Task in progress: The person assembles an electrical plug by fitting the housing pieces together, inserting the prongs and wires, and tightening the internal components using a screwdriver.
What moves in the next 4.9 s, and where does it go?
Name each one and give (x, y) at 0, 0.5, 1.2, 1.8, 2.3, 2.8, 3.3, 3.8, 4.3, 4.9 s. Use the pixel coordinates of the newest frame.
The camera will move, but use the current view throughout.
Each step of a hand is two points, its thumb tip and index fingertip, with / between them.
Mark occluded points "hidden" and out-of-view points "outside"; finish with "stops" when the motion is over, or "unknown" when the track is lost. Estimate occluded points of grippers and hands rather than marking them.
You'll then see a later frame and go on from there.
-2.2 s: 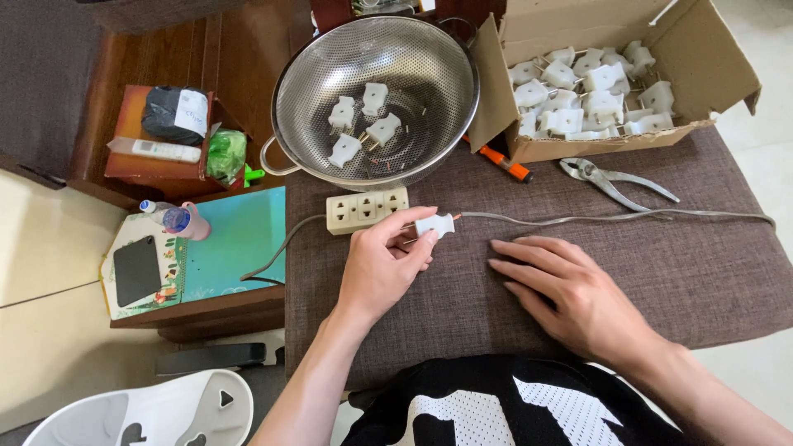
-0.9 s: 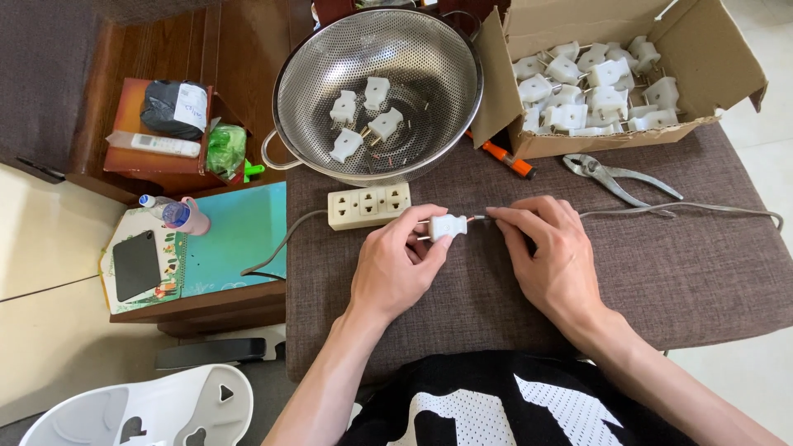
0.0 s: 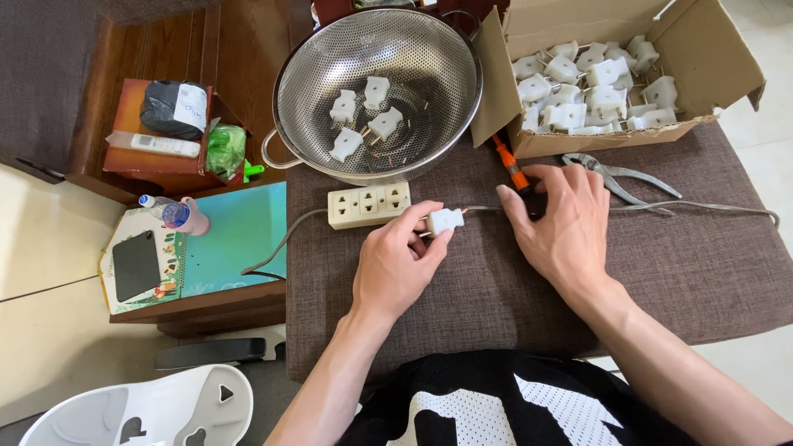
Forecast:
orange screwdriver: (511, 165) (530, 164) (510, 208) (531, 176) (522, 182) (518, 219) (515, 219) (511, 228) stops
grey electrical cable with prongs: (616, 209) (640, 207) (625, 208) (637, 204) (631, 212) (624, 205) (624, 205) (619, 204) (613, 206) (609, 205)
right hand: (503, 193)/(526, 178) (562, 164)/(562, 161) (541, 194)/(528, 196) (570, 182)/(553, 171) (557, 183)/(541, 177) (556, 193)/(546, 212) (550, 193)/(540, 211) (541, 208)/(545, 239) (521, 231)/(529, 233) (521, 227)/(518, 223)

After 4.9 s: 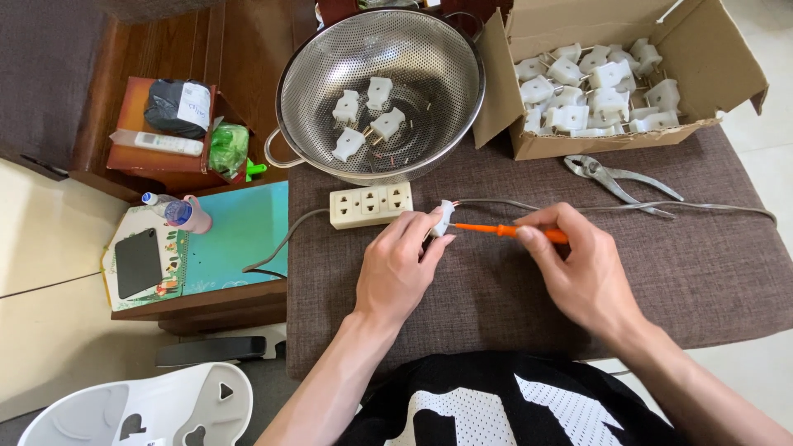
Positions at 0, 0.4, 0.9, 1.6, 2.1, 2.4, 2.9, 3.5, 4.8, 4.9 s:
right hand: (522, 228)/(520, 224) (527, 231)/(526, 242) (523, 233)/(524, 251) (512, 229)/(510, 229) (518, 212)/(528, 231) (518, 224)/(516, 221) (517, 217)/(516, 211) (514, 226)/(516, 198) (520, 216)/(513, 203) (513, 227)/(514, 200)

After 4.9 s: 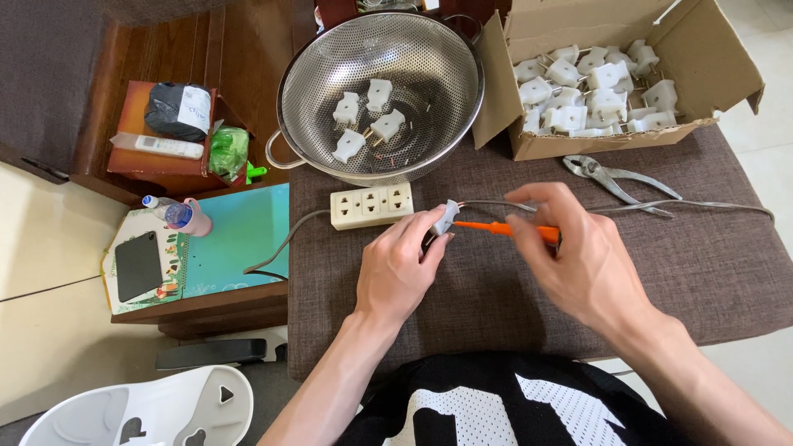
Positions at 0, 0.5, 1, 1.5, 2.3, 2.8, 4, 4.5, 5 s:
orange screwdriver: (506, 229) (507, 223) (518, 222) (496, 198) stops
white plug housing: (446, 217) (447, 216) (448, 216) (459, 226) (463, 224) (475, 230) stops
left hand: (446, 236)/(445, 209) (446, 236)/(444, 212) (446, 232)/(445, 214) (459, 242)/(461, 224) (454, 240)/(454, 233) (456, 235)/(452, 218) (464, 245)/(457, 228) (462, 241)/(462, 234) (455, 234)/(459, 232)
right hand: (513, 227)/(513, 200) (509, 225)/(512, 194) (536, 211)/(529, 205) (510, 207)/(504, 188) (492, 221)/(489, 204) (501, 216)/(492, 209) (483, 236)/(481, 228) stops

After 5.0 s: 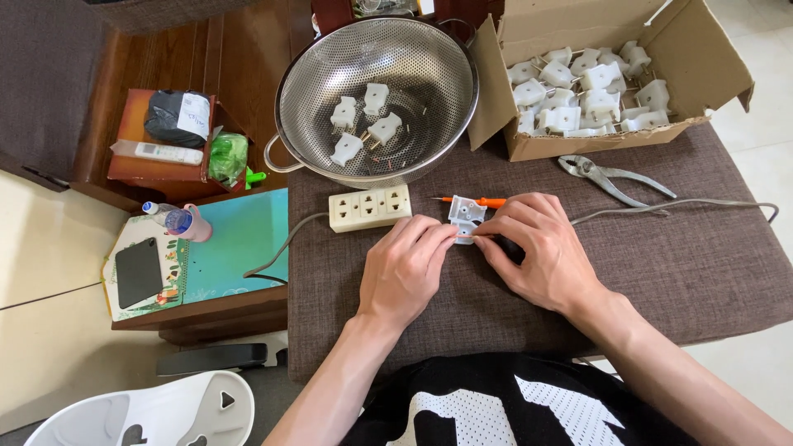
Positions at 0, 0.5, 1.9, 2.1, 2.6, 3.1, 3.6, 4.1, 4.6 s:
orange screwdriver: (488, 202) (488, 202) (488, 202) (488, 202) (490, 205) (495, 216) (496, 217) (499, 226) (498, 229)
grey electrical cable with prongs: (610, 211) (607, 210) (596, 245) (597, 220) (618, 212) (610, 217) stops
left hand: (450, 236)/(454, 234) (444, 235)/(451, 232) (405, 204)/(414, 201) (399, 209)/(408, 207) (433, 224)/(438, 219) (427, 218)/(438, 216) (426, 220)/(437, 219) (434, 226)/(439, 225) (433, 223)/(440, 222)
right hand: (480, 238)/(478, 235) (480, 241)/(479, 235) (477, 249)/(464, 244) (490, 234)/(484, 221) (521, 211)/(527, 205) (550, 201)/(529, 208) (553, 196)/(529, 210) (536, 210)/(527, 224) (519, 216)/(514, 223)

